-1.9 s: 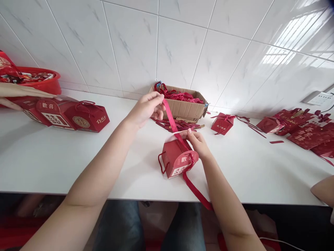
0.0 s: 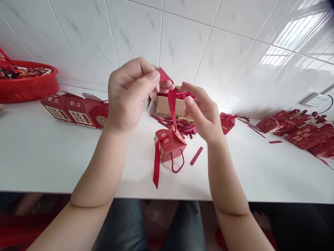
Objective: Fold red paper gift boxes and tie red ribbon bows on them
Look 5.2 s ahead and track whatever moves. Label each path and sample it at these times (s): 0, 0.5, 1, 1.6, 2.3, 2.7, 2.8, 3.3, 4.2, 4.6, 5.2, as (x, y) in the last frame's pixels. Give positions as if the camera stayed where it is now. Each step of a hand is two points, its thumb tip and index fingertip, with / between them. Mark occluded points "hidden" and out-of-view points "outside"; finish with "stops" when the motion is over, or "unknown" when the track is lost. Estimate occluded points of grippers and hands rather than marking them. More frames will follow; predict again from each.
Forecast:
red paper gift box with cord handles: (171, 145) (172, 147) (172, 147) (172, 147) (172, 147) (170, 153) (169, 154) (168, 153) (169, 153) (174, 150) (176, 149)
red satin ribbon: (173, 120) (186, 125) (180, 131) (182, 131) (185, 128) (187, 136) (186, 135) (169, 103) (169, 103) (174, 102) (175, 102)
left hand: (161, 76)/(162, 93) (149, 193)/(158, 174) (149, 198)/(152, 199) (147, 197)/(154, 186) (145, 129)/(152, 118) (183, 74)/(182, 80) (184, 72)/(182, 78) (182, 64)/(186, 61) (173, 55)/(170, 62) (179, 60)/(176, 65) (181, 62)/(179, 65)
right hand: (184, 103)/(179, 89) (210, 89)/(198, 95) (227, 86)/(212, 93) (221, 88)/(211, 93) (217, 89)/(222, 88) (221, 87)/(220, 90) (217, 87)/(216, 89) (196, 89)/(194, 96) (207, 81)/(204, 86) (212, 81)/(208, 85) (219, 77)/(211, 88)

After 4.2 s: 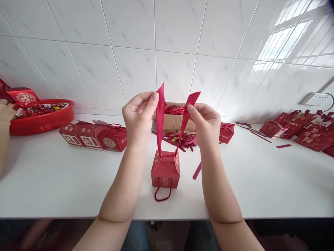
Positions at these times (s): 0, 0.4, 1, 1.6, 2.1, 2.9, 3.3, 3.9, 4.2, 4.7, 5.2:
red paper gift box with cord handles: (165, 169) (171, 167) (172, 167) (174, 170) stops
red satin ribbon: (161, 125) (165, 124) (166, 125) (175, 125) (168, 127) (179, 123) (172, 129) (174, 127) (181, 130) (178, 127) (176, 132)
left hand: (159, 92)/(159, 95) (164, 95)/(163, 96) (165, 96)/(165, 97) (180, 109)/(183, 105) (177, 106)/(180, 105) (179, 110)/(180, 100) (174, 107)/(178, 96) (187, 113)/(176, 106) (187, 120)/(182, 122) (181, 127)/(178, 127) (185, 108)/(186, 124)
right hand: (190, 105)/(189, 108) (194, 104)/(193, 106) (197, 102)/(195, 110) (184, 108)/(184, 114) (176, 111)/(178, 130) (180, 108)/(175, 116) (173, 122)/(175, 121) (177, 115)/(177, 117) (182, 112)/(179, 116) (183, 120)/(179, 123) (181, 123)/(174, 125)

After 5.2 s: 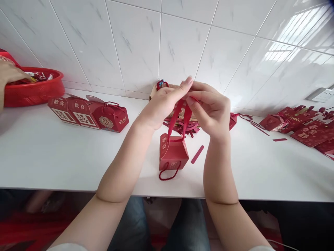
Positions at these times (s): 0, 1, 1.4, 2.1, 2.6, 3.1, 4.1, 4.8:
red satin ribbon: (183, 110) (182, 117) (177, 132) (176, 139) (174, 143) stops
left hand: (198, 80)/(195, 102) (168, 99)/(169, 104) (141, 118)/(143, 122) (128, 135)/(127, 137) (127, 140)/(127, 144) (136, 138)/(130, 130) (169, 144)/(166, 147) (167, 145)/(163, 148)
right hand: (190, 99)/(183, 100) (212, 116)/(204, 116) (218, 131)/(212, 131) (225, 143)/(219, 147) (224, 148)/(219, 148) (226, 141)/(228, 134) (181, 146)/(179, 147) (184, 145)/(190, 150)

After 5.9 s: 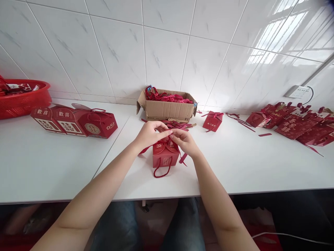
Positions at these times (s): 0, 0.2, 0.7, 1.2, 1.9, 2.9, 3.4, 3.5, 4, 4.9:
red paper gift box with cord handles: (165, 153) (166, 153) (165, 152) (163, 153) (162, 151) (161, 152) (160, 152) stops
red satin ribbon: (170, 138) (169, 139) (166, 136) (165, 141) (165, 139) (163, 138) (163, 138) (164, 138) (164, 140) (163, 141)
left hand: (173, 131)/(170, 132) (171, 131)/(168, 132) (164, 128)/(162, 130) (159, 138)/(155, 141) (173, 132)/(173, 134) (162, 137)/(161, 140) (160, 138)/(160, 139) (160, 138)/(160, 138) (161, 137)/(159, 134) (158, 142)/(160, 144)
right hand: (170, 135)/(166, 134) (168, 136)/(169, 134) (166, 134)/(166, 135) (167, 142)/(163, 143) (165, 142)/(165, 148) (162, 139)/(162, 140) (164, 139)/(162, 141) (164, 139)/(163, 142) (162, 137)/(161, 145) (162, 138)/(161, 146)

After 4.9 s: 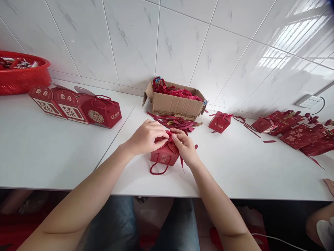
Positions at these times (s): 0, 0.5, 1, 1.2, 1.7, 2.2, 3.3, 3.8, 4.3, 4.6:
red satin ribbon: (171, 137) (171, 139) (170, 138) (170, 138) (169, 138) (171, 142) (173, 152) (174, 152) (168, 146) (169, 146)
right hand: (172, 134)/(169, 142) (171, 136)/(168, 142) (170, 137)/(169, 143) (170, 137)/(169, 143) (169, 137)/(169, 142) (176, 140)/(173, 138) (176, 146)/(173, 143) (178, 142)/(172, 142) (175, 140)/(170, 135) (175, 141)/(171, 135)

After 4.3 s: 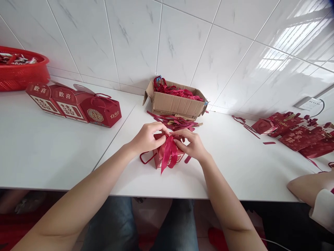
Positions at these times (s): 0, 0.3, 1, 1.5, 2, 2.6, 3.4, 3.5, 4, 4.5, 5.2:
left hand: (164, 135)/(168, 136) (165, 137)/(169, 138) (164, 135)/(167, 138) (163, 135)/(168, 137) (165, 136)/(166, 138) (164, 135)/(165, 139) (163, 135)/(163, 139) (162, 134)/(162, 139) (164, 137)/(166, 139) (165, 135)/(165, 135) (161, 130)/(163, 128)
right hand: (176, 140)/(170, 135) (176, 141)/(172, 135) (184, 139)/(170, 135) (185, 140)/(170, 137) (178, 142)/(171, 138) (181, 143)/(170, 139) (183, 148)/(168, 142) (183, 149)/(168, 142) (185, 145)/(174, 136) (181, 142)/(178, 136) (184, 140)/(187, 135)

